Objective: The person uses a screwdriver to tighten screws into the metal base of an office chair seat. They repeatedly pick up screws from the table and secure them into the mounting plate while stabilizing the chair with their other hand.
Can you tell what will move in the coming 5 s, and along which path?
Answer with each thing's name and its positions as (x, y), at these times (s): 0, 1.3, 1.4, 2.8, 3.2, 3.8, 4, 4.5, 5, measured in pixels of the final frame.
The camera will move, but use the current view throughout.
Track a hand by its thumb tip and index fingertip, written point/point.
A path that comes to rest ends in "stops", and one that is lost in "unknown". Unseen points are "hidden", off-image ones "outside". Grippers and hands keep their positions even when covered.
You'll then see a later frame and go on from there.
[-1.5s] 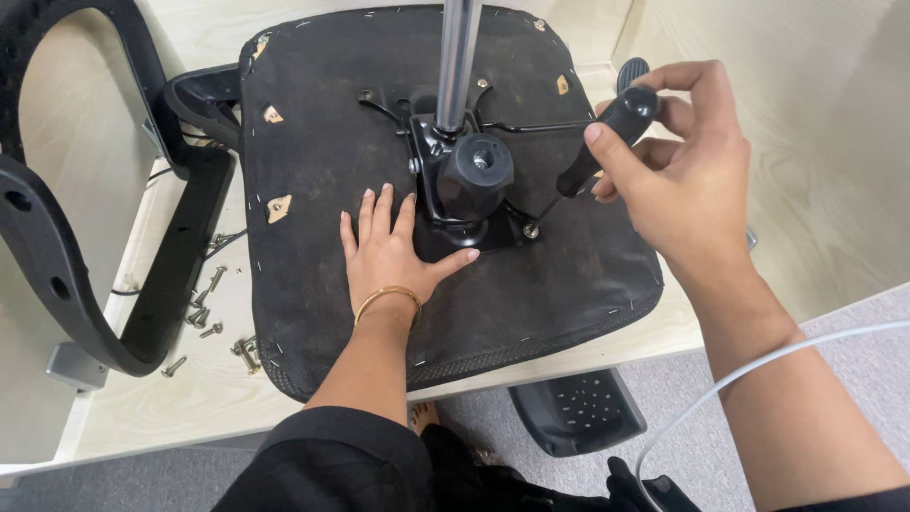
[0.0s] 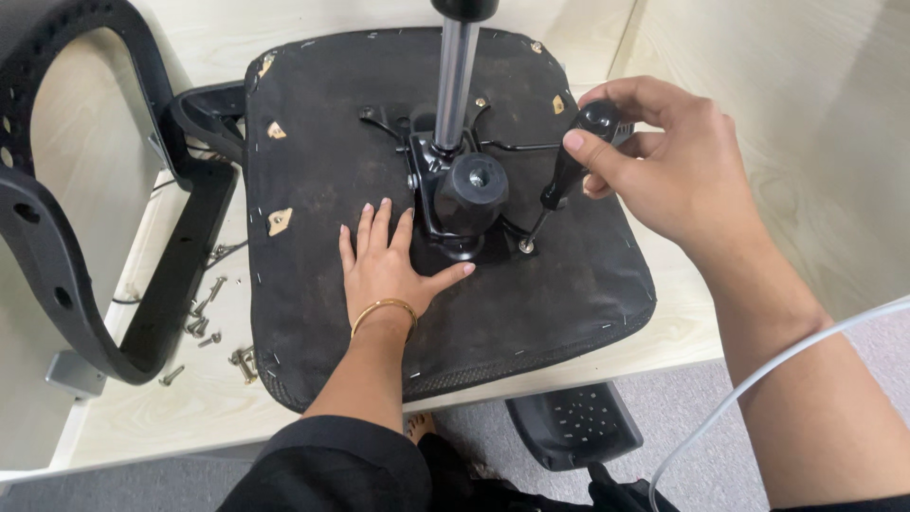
left hand: (477, 272)/(407, 210) (474, 276)/(410, 214) (474, 276)/(409, 215) (471, 265)/(448, 218) (559, 259)/(524, 224) (525, 238)/(538, 220) (528, 238)/(539, 217) (542, 228)/(531, 234) (543, 230)/(531, 235)
right hand: (576, 135)/(590, 104) (591, 118)/(604, 98) (588, 118)/(604, 98) (572, 140)/(592, 102) (581, 150)/(561, 108) (568, 149)/(608, 114) (560, 137)/(603, 124) (579, 146)/(551, 115) (582, 128)/(617, 113)

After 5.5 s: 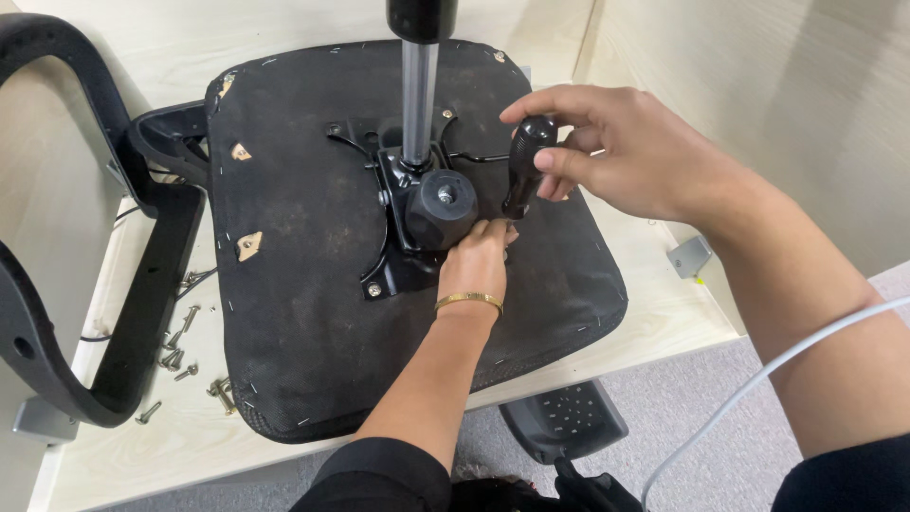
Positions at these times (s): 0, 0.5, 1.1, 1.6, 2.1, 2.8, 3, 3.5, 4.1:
black-handled screwdriver: (522, 178) (521, 177) (525, 178) (515, 172) (523, 170) (520, 177) (515, 174) (544, 172) (422, 249)
left hand: (509, 237)/(506, 235) (507, 234)/(502, 236) (506, 237)/(504, 236) (490, 293)/(496, 264) (491, 288)/(495, 261) (516, 238)/(502, 242) (515, 239)/(502, 243) (513, 248)/(513, 235) (330, 284)/(331, 269)
right hand: (534, 157)/(509, 120) (528, 158)/(522, 117) (513, 154)/(556, 131) (533, 152)/(511, 100) (520, 143)/(557, 101) (520, 165)/(523, 124) (509, 153)/(535, 108) (530, 141)/(586, 115) (398, 173)/(407, 146)

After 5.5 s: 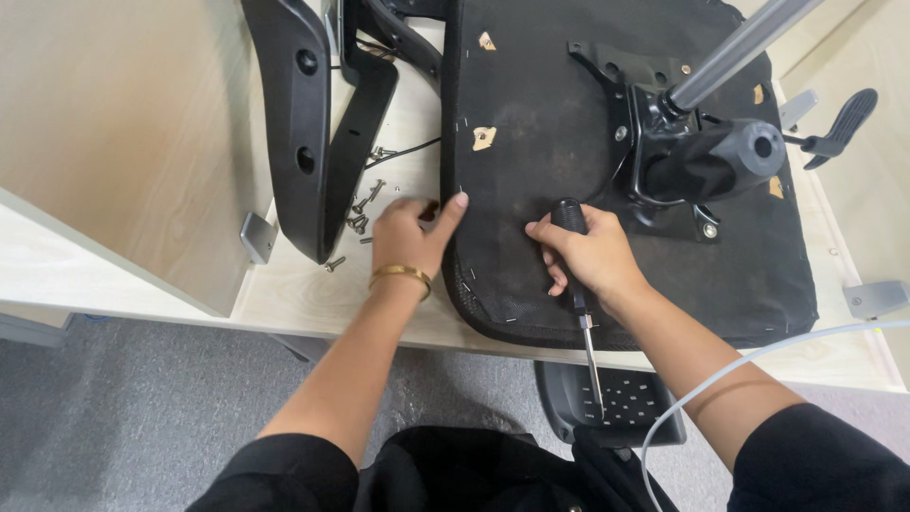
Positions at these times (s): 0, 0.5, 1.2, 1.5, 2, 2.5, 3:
black-handled screwdriver: (580, 296) (582, 298) (582, 297) (582, 294) (582, 295) (575, 290) (524, 251)
left hand: (462, 204)/(433, 214) (370, 189)/(370, 179) (388, 195)/(371, 190) (389, 195)/(368, 190) (399, 192)/(397, 188) (437, 160)/(428, 168) (475, 120)/(479, 144)
right hand: (529, 226)/(539, 237) (535, 223)/(550, 237) (536, 223)/(548, 238) (537, 223)/(548, 237) (538, 224)/(549, 238) (534, 216)/(550, 201) (484, 129)/(476, 137)

